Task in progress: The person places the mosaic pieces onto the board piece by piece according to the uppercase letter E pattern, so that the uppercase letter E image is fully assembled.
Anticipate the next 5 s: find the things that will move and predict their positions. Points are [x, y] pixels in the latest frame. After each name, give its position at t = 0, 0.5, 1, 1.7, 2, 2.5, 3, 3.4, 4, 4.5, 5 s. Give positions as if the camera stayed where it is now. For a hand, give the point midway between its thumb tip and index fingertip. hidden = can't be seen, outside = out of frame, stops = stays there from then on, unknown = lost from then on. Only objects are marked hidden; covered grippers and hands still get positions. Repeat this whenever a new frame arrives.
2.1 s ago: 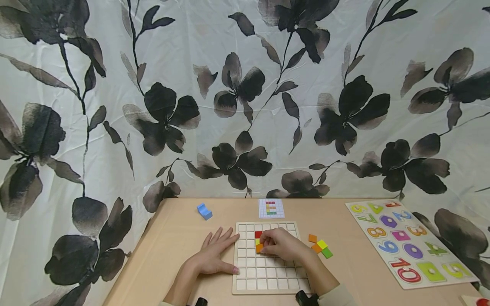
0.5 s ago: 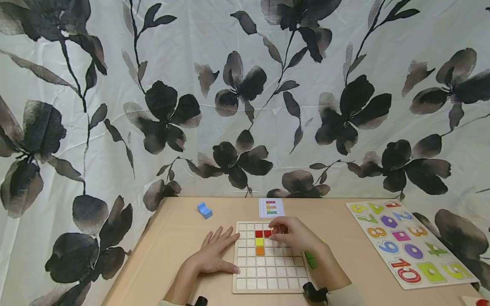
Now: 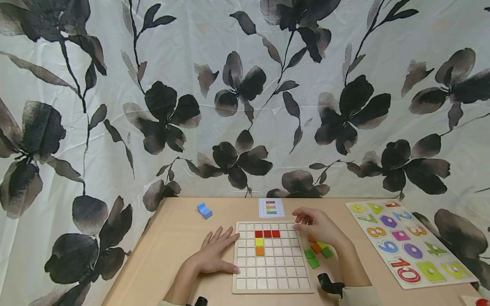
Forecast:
orange square tile: [312, 239] [312, 239] [312, 239] [312, 238] [312, 237] [303, 225] [291, 221] [282, 223] [273, 231] [269, 248] [269, 250]
right hand: [292, 223] [305, 225] [310, 234] [309, 240] [309, 238] [300, 224] [291, 222] [281, 226] [272, 234] [269, 251] [269, 254]

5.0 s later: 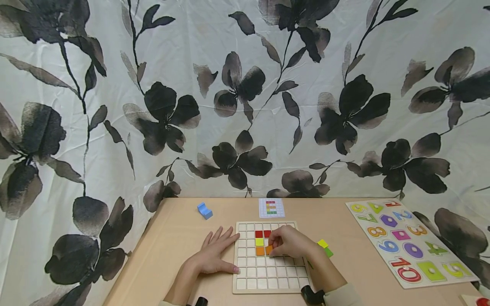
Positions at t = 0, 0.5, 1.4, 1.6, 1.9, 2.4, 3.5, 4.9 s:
orange square tile: [316, 248] [316, 248] [316, 248] [316, 248] [316, 248] [316, 248] [316, 247] [309, 237]
right hand: [269, 254] [269, 255] [278, 234] [282, 230] [289, 228] [302, 226] [314, 251] [306, 239]

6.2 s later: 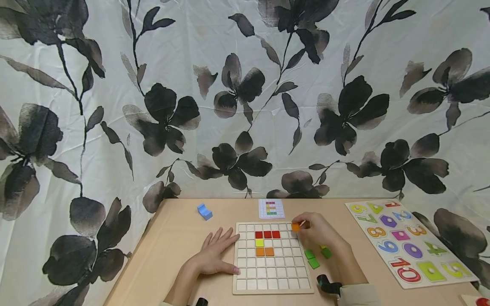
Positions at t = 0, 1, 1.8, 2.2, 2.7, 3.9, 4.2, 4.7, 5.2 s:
orange square tile: [296, 227] [281, 245] [278, 251] stops
right hand: [295, 229] [279, 249] [277, 255] [276, 254] [277, 255] [301, 226] [312, 231] [324, 245] [323, 247]

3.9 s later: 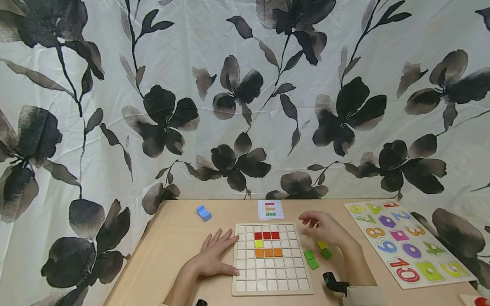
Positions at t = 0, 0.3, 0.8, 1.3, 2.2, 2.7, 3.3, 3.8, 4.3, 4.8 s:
yellow square tile: [322, 245] [322, 245] [322, 244] [321, 244] [317, 242] [305, 230] [280, 232] [266, 243] [262, 258] [261, 262]
right hand: [300, 227] [312, 232] [323, 246] [323, 248] [317, 243] [304, 230] [280, 233] [266, 247] [260, 263] [260, 267]

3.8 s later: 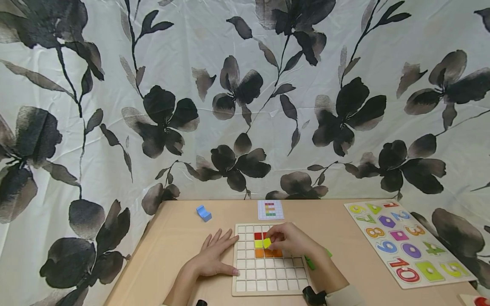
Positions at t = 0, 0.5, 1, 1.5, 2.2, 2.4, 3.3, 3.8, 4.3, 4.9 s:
yellow square tile: [266, 243] [262, 258] [261, 262] stops
green square tile: [308, 258] [308, 258] [308, 258] [308, 258] [308, 258] [308, 258] [308, 255] [308, 255] [308, 254] [306, 244]
right hand: [266, 246] [260, 263] [260, 266] [259, 267] [292, 237] [300, 234] [307, 253] [306, 255] [307, 257] [305, 244]

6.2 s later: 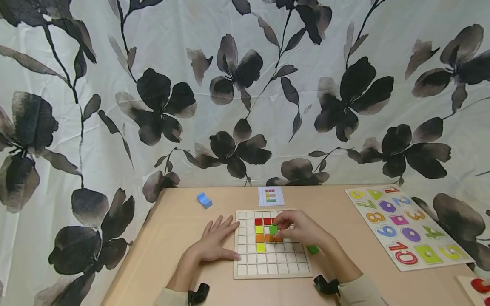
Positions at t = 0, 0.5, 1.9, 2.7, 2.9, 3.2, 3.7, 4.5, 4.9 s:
green square tile: [273, 230] [265, 239] [262, 257] stops
green square tile: [313, 249] [313, 249] [313, 249] [313, 249] [313, 249] [313, 249] [314, 249] [313, 245] [309, 239]
right hand: [273, 233] [265, 244] [262, 262] [282, 233] [292, 229] [304, 229] [313, 249] [310, 249] [306, 237]

